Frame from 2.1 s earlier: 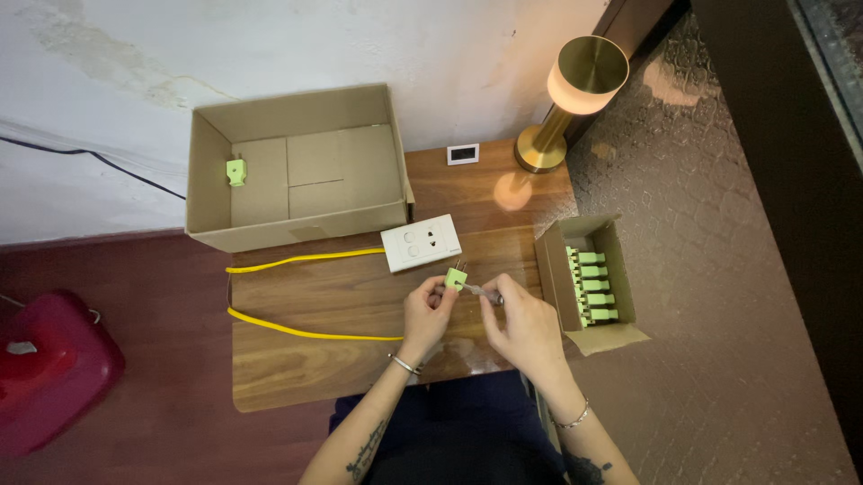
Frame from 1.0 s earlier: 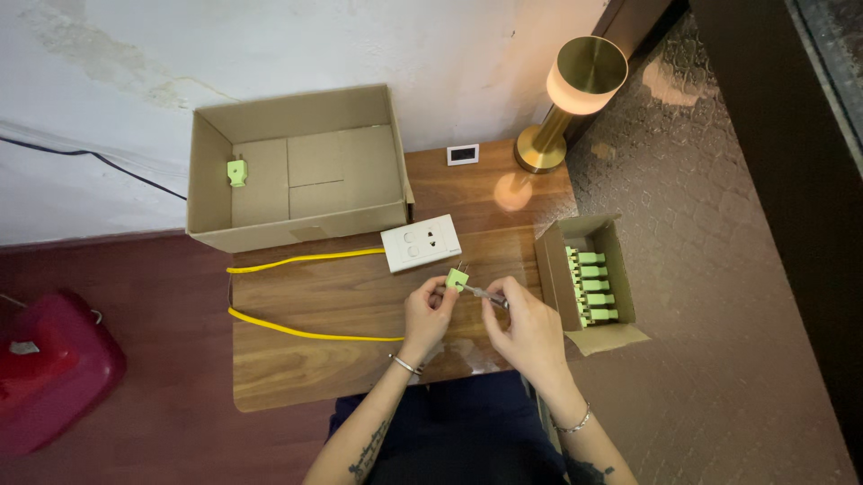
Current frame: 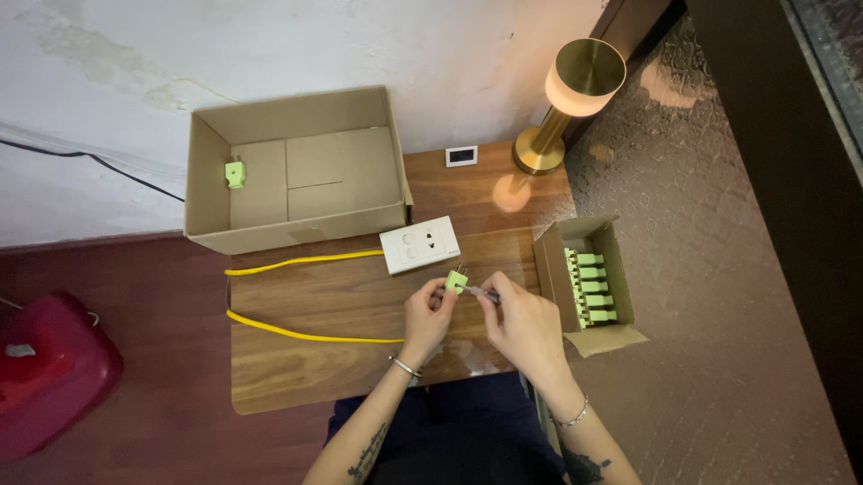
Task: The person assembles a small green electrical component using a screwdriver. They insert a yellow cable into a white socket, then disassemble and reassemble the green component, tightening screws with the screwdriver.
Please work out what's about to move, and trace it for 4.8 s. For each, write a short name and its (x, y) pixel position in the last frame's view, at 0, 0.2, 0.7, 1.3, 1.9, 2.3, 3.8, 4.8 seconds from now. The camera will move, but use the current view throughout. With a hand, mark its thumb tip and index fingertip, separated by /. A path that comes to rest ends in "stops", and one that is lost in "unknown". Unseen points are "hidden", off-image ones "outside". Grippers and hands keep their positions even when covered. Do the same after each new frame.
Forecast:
green electrical plug: (456, 282) (456, 281) (457, 282) (458, 281) (457, 282) (458, 283) (443, 231) (435, 236)
clear-handled screwdriver: (483, 294) (482, 294) (486, 294) (485, 296) (506, 273) (496, 257) stops
yellow cable: (310, 338) (310, 338) (310, 337) (311, 338) (310, 338) (309, 338) (313, 282) (310, 282)
left hand: (450, 289)/(452, 281) (450, 290)/(452, 281) (450, 290)/(452, 281) (450, 290)/(452, 281) (451, 289)/(454, 280) (451, 289)/(454, 280) (413, 264)/(396, 252) (417, 258)/(401, 235)
right hand: (477, 299)/(481, 294) (475, 298)/(484, 295) (474, 290)/(491, 293) (475, 294)/(491, 298) (504, 282)/(511, 281) (493, 270)/(500, 271) (430, 238)/(430, 224) (420, 244)/(427, 227)

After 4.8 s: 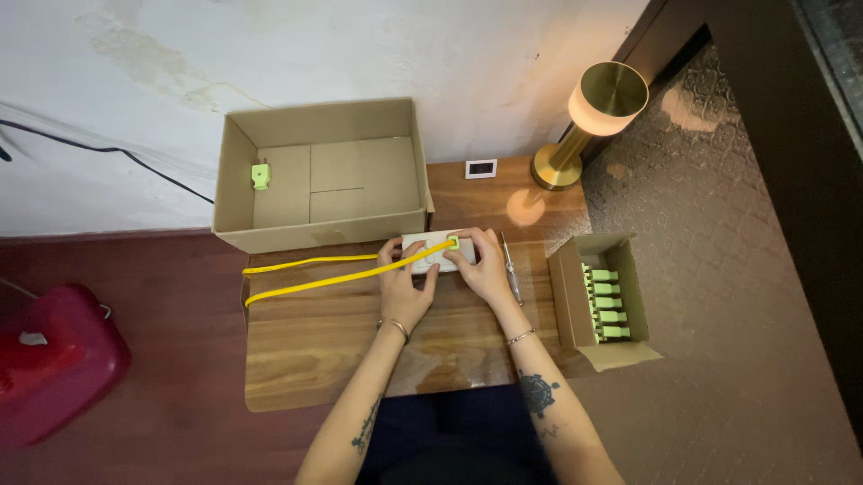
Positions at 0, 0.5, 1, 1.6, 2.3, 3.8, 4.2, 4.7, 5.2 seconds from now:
left hand: (434, 263)/(420, 240) (432, 262)/(423, 240) (431, 260)/(425, 240) (432, 257)/(422, 237) (423, 248)/(419, 234) (445, 268)/(425, 238) stops

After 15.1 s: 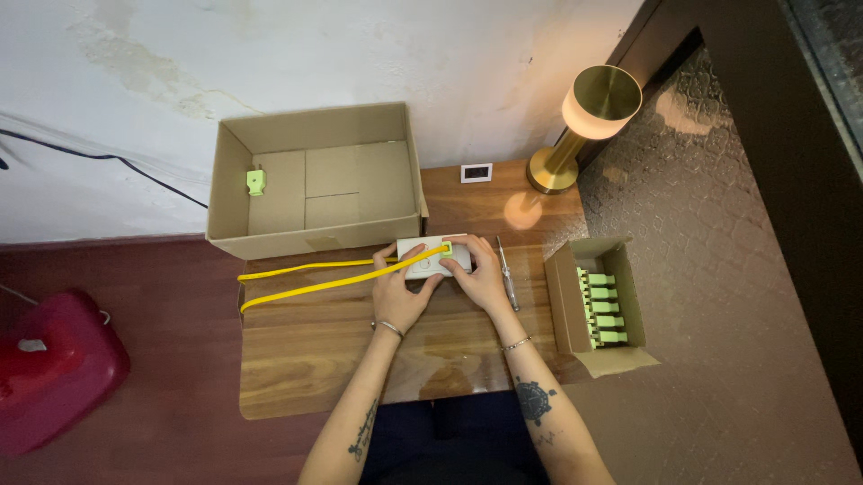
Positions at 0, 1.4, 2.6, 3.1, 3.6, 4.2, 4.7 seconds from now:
left hand: (439, 275)/(420, 244) (442, 273)/(427, 244) (421, 258)/(398, 241) (427, 257)/(401, 241) (436, 263)/(414, 241) (441, 269)/(422, 239) (439, 270)/(422, 238)

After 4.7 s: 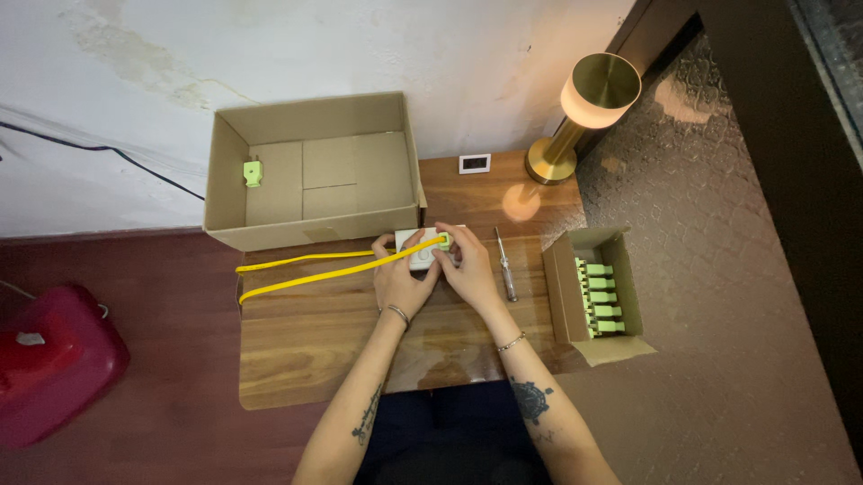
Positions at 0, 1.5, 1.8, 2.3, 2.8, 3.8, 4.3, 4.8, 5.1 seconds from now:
green electrical plug: (445, 241) (444, 241) (444, 241) (445, 240) (445, 240) (469, 297) stops
yellow cable: (322, 276) (322, 276) (322, 275) (322, 276) (322, 273) (319, 308) stops
left hand: (437, 261)/(420, 229) (440, 259)/(421, 230) (440, 258)/(421, 229) (441, 257)/(421, 228) (439, 257)/(419, 229) (454, 309)/(457, 293) (463, 304)/(458, 287) stops
right hand: (432, 250)/(432, 220) (437, 249)/(429, 230) (437, 248)/(429, 230) (438, 248)/(430, 231) (439, 245)/(433, 227) (459, 304)/(456, 287) (473, 297)/(467, 280) (495, 279)/(510, 271) (499, 279)/(513, 280)

